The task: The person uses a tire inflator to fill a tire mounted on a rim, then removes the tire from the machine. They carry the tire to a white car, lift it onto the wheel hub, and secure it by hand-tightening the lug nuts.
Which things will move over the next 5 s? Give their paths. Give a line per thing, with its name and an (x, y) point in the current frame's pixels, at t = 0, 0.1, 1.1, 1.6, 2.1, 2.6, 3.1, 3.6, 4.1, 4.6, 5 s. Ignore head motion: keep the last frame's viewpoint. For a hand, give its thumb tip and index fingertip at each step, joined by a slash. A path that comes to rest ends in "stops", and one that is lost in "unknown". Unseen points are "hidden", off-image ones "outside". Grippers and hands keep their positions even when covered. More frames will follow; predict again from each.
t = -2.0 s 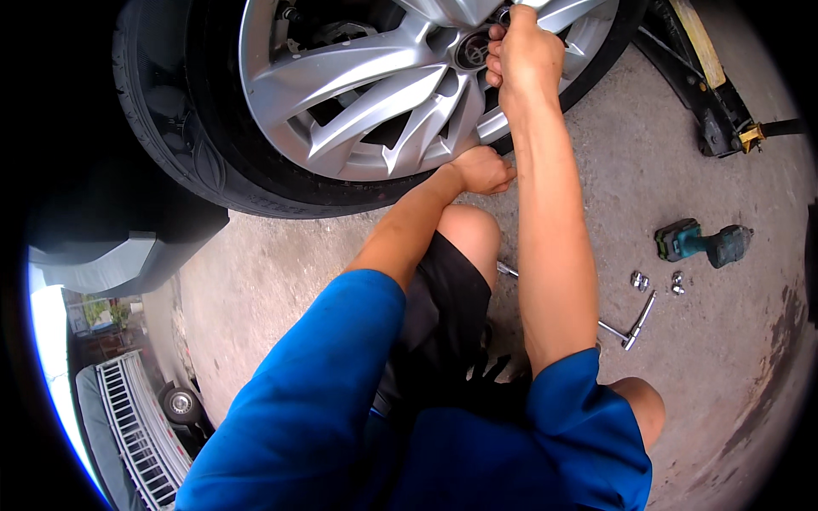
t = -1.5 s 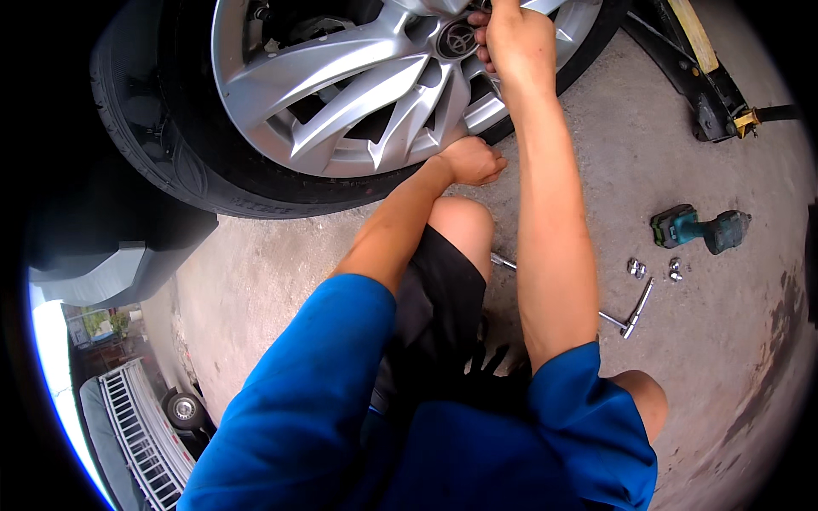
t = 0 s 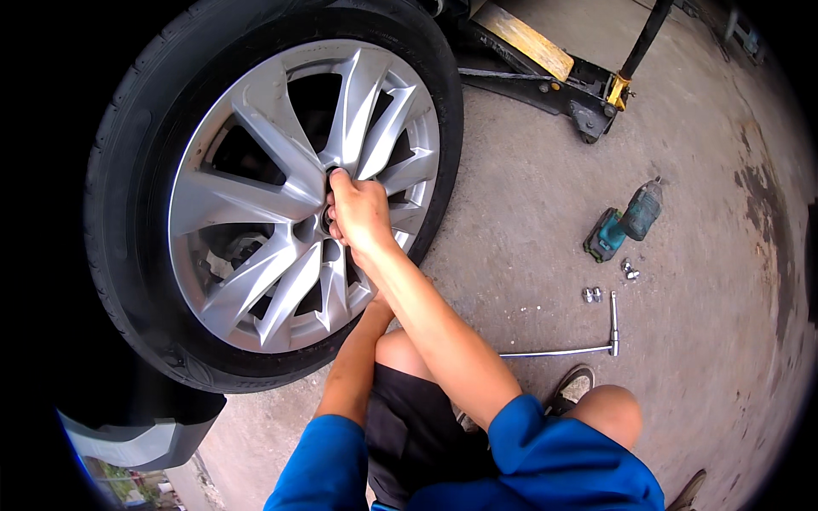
chrome socket: (334, 175) (332, 181) (332, 175) (331, 182) (329, 182) (331, 177) (326, 184) (323, 184) (320, 184) (318, 184) hidden
right hand: (336, 167)/(331, 201) (334, 171)/(327, 208) (339, 167)/(328, 207) (326, 178)/(334, 211) (327, 172)/(329, 213) (336, 166)/(327, 207) (322, 180)/(337, 209) (316, 170)/(324, 197) (316, 170)/(318, 206) (313, 173)/(320, 216) (334, 161)/(328, 200)

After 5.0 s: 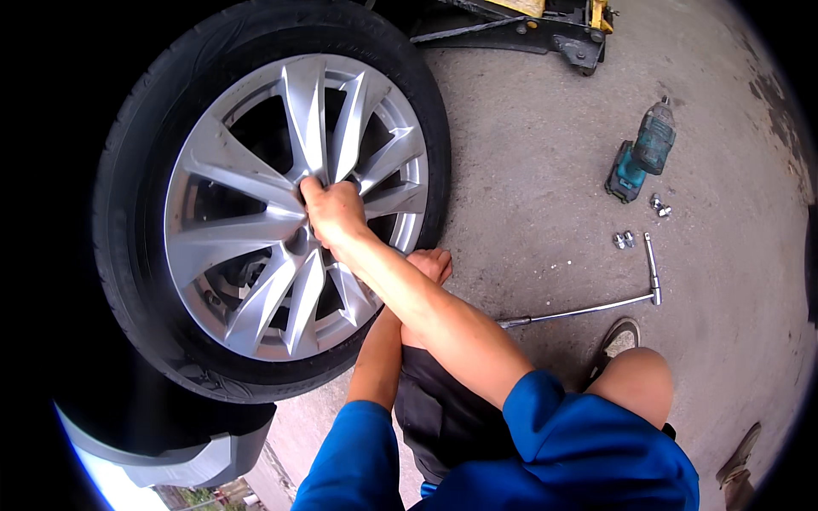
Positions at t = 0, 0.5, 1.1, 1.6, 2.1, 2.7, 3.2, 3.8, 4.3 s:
chrome socket: hidden hidden hidden hidden hidden (390, 206) (537, 170) (494, 229) (380, 267)
chrome lug nut: (619, 240) (619, 240) (619, 240) (619, 240) (619, 240) (619, 240) (617, 239) (481, 222) (363, 271)
left hand: (449, 267)/(443, 262) (452, 266)/(446, 263) (441, 265)/(434, 264) (437, 267)/(431, 266) (441, 264)/(435, 264) (448, 266)/(447, 264) (612, 246)/(607, 229) (476, 226)/(475, 215) (356, 281)/(359, 270)
right hand: (305, 179)/(311, 215) (313, 189)/(322, 209) (298, 185)/(302, 215) (290, 190)/(295, 211) (289, 187)/(293, 208) (397, 209)/(398, 238) (533, 186)/(537, 207) (504, 236)/(518, 247) (386, 274)/(395, 280)

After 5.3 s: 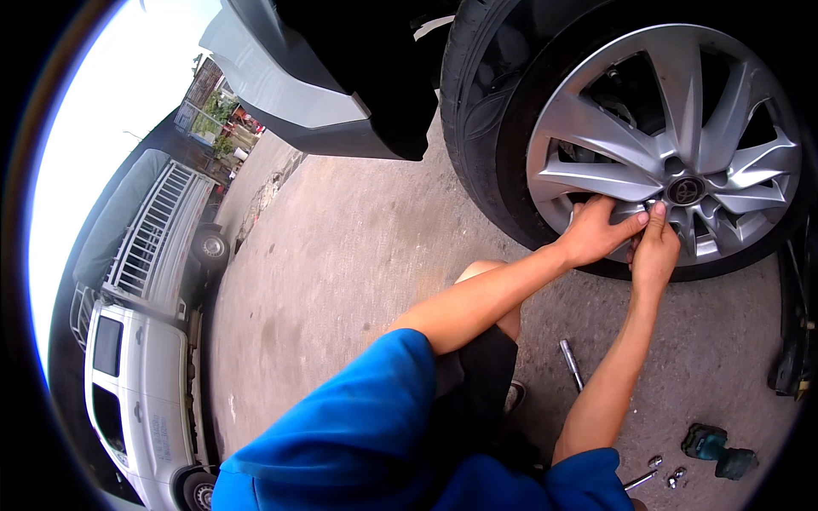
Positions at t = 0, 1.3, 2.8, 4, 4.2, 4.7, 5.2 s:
chrome socket: (653, 208) hidden (646, 200) (632, 201) (641, 204) (637, 194) (642, 193)
left hand: (643, 218)/(626, 198) (646, 218)/(627, 193) (641, 212)/(621, 193) (630, 217)/(612, 194) (625, 221)/(606, 195) (632, 209)/(612, 196) (629, 204)/(612, 191)
right hand: (661, 202)/(639, 225) (651, 200)/(645, 222) (643, 197)/(642, 217) (637, 200)/(633, 221) (636, 204)/(639, 220) (632, 202)/(635, 220) (642, 197)/(633, 219)

